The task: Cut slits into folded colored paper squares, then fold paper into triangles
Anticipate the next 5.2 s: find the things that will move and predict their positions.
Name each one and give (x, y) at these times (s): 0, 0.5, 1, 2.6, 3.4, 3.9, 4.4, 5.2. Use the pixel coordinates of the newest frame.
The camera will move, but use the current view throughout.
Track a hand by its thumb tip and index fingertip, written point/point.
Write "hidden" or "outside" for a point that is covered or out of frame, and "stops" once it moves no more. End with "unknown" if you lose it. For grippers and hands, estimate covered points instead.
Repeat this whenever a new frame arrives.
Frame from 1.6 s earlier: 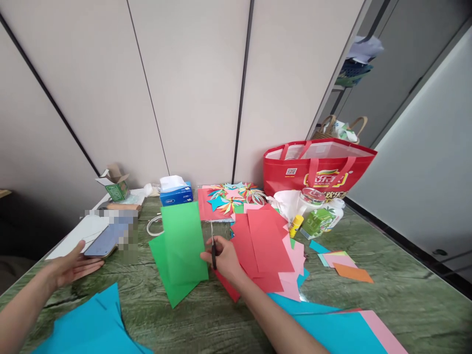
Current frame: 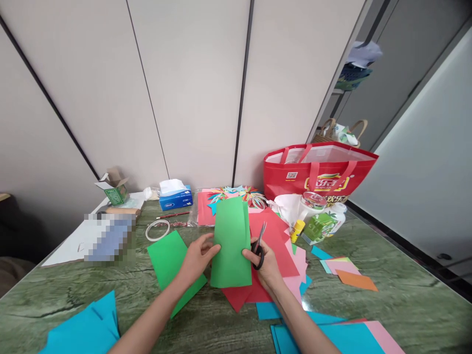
black and red scissors: (259, 248) (262, 251) (270, 250) (264, 253) (269, 224) (273, 221) (277, 219) (275, 213)
creased green paper sheet: (232, 243) (240, 241) (248, 247) (242, 248) (222, 215) (238, 264) (229, 245) (228, 227)
left hand: (222, 246)/(219, 236) (229, 260)/(224, 237) (109, 259)/(112, 258) (158, 251)/(157, 249) (204, 229)/(208, 226) (206, 245)/(220, 243) (194, 232)/(209, 224) (201, 224)/(211, 218)
right hand: (243, 251)/(250, 245) (249, 253)/(251, 244) (257, 246)/(259, 240) (249, 251)/(252, 247) (253, 228)/(260, 221) (259, 219)/(259, 219) (269, 208)/(256, 215) (258, 215)/(264, 205)

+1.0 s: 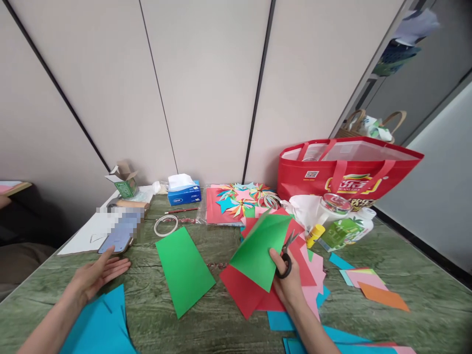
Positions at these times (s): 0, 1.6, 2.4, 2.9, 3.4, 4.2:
black and red scissors: (285, 256) (278, 258) (287, 228) (291, 226) (296, 224) (295, 217)
creased green paper sheet: (260, 250) (253, 251) (234, 216) (252, 272) (242, 250) (241, 230)
left hand: (118, 252)/(122, 251) (165, 250)/(165, 246) (214, 230)/(218, 226) (217, 250)/(233, 248) (204, 235)/(221, 227) (212, 226)/(222, 219)
right hand: (271, 250)/(272, 243) (262, 256)/(265, 251) (269, 232)/(276, 224) (275, 222)/(274, 222) (287, 210)/(272, 217) (275, 218)/(282, 207)

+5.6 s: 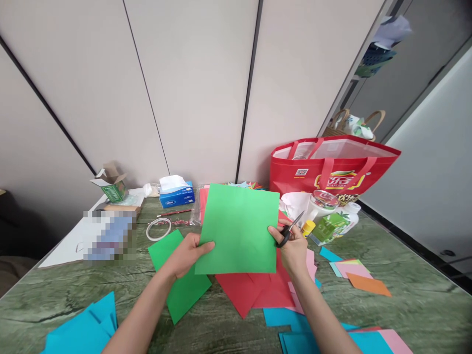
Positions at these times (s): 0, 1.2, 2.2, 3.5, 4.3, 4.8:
black and red scissors: (287, 231) (286, 234) (274, 249) (238, 277) stops
creased green paper sheet: (238, 231) (228, 218) (225, 210) stops
left hand: (219, 246)/(221, 251) (210, 233)/(211, 228) (210, 232)/(209, 230) (216, 235)/(215, 231) stops
right hand: (272, 228)/(280, 222) (276, 229)/(274, 224) (259, 242)/(264, 238) (225, 283)/(223, 268) stops

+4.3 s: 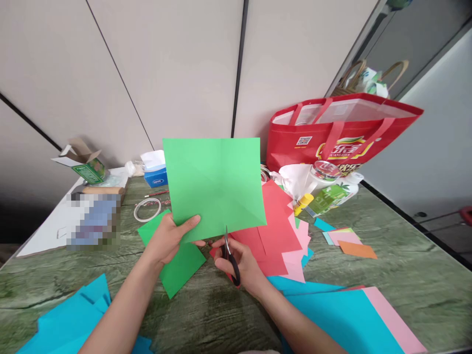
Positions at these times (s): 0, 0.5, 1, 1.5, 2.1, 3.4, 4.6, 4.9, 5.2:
creased green paper sheet: (215, 187) (215, 187) (215, 187) (215, 187) (219, 191) (225, 195) stops
left hand: (204, 219)/(204, 214) (203, 218)/(203, 215) (205, 218)/(204, 215) (205, 218)/(204, 215) (208, 222)/(207, 217) (209, 225)/(210, 221) (209, 226)/(209, 219) (208, 226)/(210, 219) (206, 229)/(209, 216)
right hand: (215, 263)/(215, 250) (215, 262)/(215, 250) (215, 262)/(215, 252) (214, 261)/(216, 253) (215, 262)/(217, 250) (215, 264)/(220, 257) stops

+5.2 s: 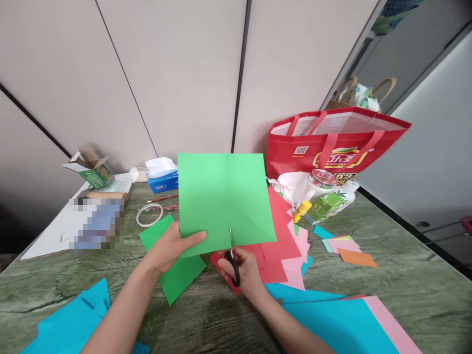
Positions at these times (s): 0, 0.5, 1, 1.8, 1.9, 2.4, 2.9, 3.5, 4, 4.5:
black and red scissors: (232, 257) (228, 261) (227, 263) (224, 263) (225, 261) (227, 261) (234, 263) (233, 262) (234, 262) (237, 266)
creased green paper sheet: (225, 202) (216, 199) (210, 201) (210, 201) (213, 202) (218, 205) (225, 208) (225, 208) (225, 208) (229, 212)
left hand: (208, 233)/(211, 221) (200, 222)/(202, 214) (192, 221)/(195, 211) (193, 223)/(195, 216) (196, 224)/(198, 216) (200, 227)/(204, 218) (209, 231)/(210, 222) (209, 229)/(210, 222) (209, 230)/(211, 222) (213, 234)/(216, 226)
right hand: (217, 260)/(222, 261) (213, 266)/(217, 257) (217, 271)/(214, 258) (212, 274)/(208, 245) (213, 269)/(210, 243) (216, 272)/(213, 237) (223, 268)/(216, 257) (219, 265)/(217, 259) (219, 265)/(218, 261) (217, 268)/(216, 249)

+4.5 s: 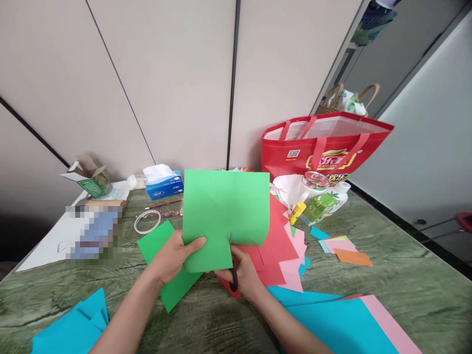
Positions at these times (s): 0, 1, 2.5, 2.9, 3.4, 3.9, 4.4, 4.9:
black and red scissors: (234, 269) (235, 270) (234, 280) (234, 280) (235, 282) (236, 280) (236, 280) (238, 273)
creased green paper sheet: (225, 216) (224, 217) (217, 227) (216, 227) (219, 228) stops
right hand: (215, 272)/(214, 254) (216, 270)/(219, 264) (215, 276)/(214, 255) (215, 271)/(215, 259) (215, 270)/(217, 253) (215, 266)/(218, 255) (216, 267)/(218, 259) (216, 266)/(220, 250)

